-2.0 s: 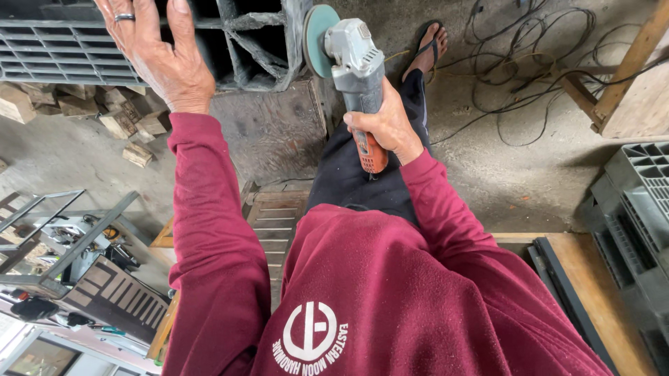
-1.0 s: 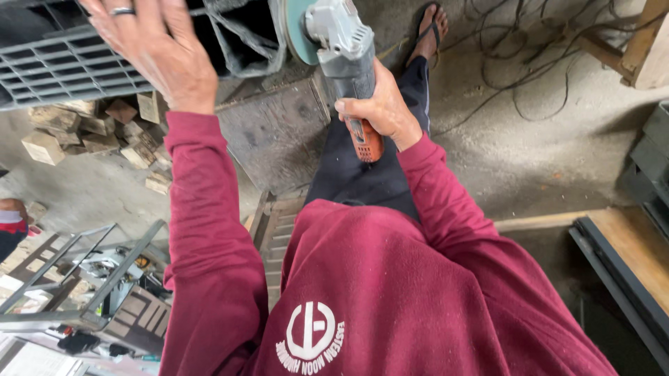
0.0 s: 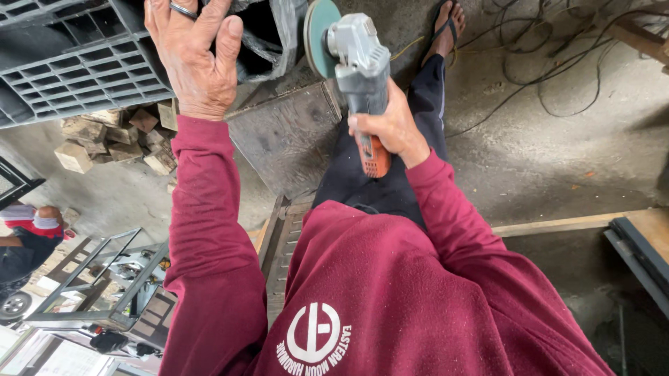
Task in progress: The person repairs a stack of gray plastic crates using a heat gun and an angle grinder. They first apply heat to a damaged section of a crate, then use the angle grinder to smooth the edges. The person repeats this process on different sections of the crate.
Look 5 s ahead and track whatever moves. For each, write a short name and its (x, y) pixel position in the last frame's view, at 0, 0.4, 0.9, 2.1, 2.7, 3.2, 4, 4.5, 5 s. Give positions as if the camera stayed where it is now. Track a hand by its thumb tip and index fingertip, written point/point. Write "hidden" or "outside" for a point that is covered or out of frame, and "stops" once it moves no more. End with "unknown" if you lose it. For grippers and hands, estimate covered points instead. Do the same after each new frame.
angle grinder with green disc: (363, 80) (351, 92) (347, 90) (362, 84) (361, 74) (360, 80) (362, 98) (353, 97) (345, 96)
left hand: (237, 21)/outside (234, 19)/outside (221, 13)/outside (230, 14)/outside (223, 12)/outside (226, 14)/outside (244, 56)/(227, 15) (225, 99)/(200, 30) (137, 58)/(127, 86)
right hand: (353, 119)/(357, 79) (340, 130)/(345, 91) (344, 133)/(341, 89) (354, 118)/(353, 84) (354, 109)/(357, 70) (354, 114)/(356, 78) (357, 135)/(357, 98) (343, 137)/(352, 82) (322, 131)/(341, 90)

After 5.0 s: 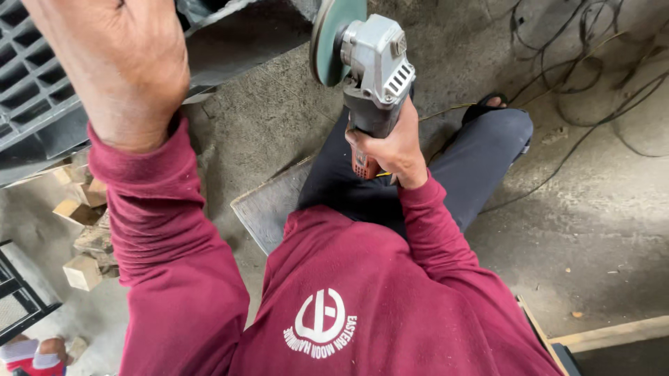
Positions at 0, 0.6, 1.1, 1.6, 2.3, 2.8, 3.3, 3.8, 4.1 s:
angle grinder with green disc: (373, 89) (364, 91) (359, 75) (367, 63) (368, 74) (357, 77) (363, 87) (359, 96) (356, 104)
left hand: outside/(120, 29) outside outside outside outside outside outside (319, 164)/(286, 144) (385, 160)/(360, 119)
right hand: (352, 136)/(368, 85) (352, 140)/(356, 89) (351, 132)/(355, 75) (363, 124)/(363, 48) (364, 133)/(368, 50) (352, 139)/(359, 64) (342, 143)/(361, 78) (339, 139)/(369, 94) (339, 143)/(372, 100)

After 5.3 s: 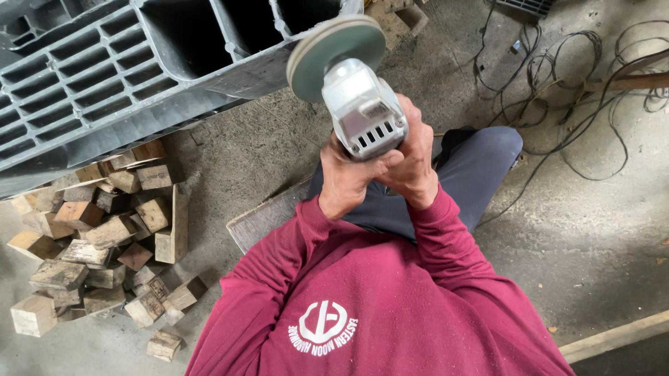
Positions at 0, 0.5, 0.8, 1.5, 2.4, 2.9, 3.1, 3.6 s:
angle grinder with green disc: (362, 110) (355, 115) (358, 119) (366, 120) (357, 122) (376, 116) (385, 113) (385, 104)
left hand: (395, 162)/(376, 121) (390, 162)/(376, 124) (392, 162)/(379, 125) (400, 166)/(389, 128) (398, 167)/(380, 119) (405, 161)/(387, 124) (411, 162)/(382, 125) (401, 158)/(375, 124)
right hand: (354, 143)/(390, 93) (356, 140)/(382, 99) (357, 144)/(384, 103) (364, 147)/(391, 101) (362, 148)/(383, 100) (366, 152)/(397, 101) (371, 160)/(398, 106) (369, 163)/(385, 107)

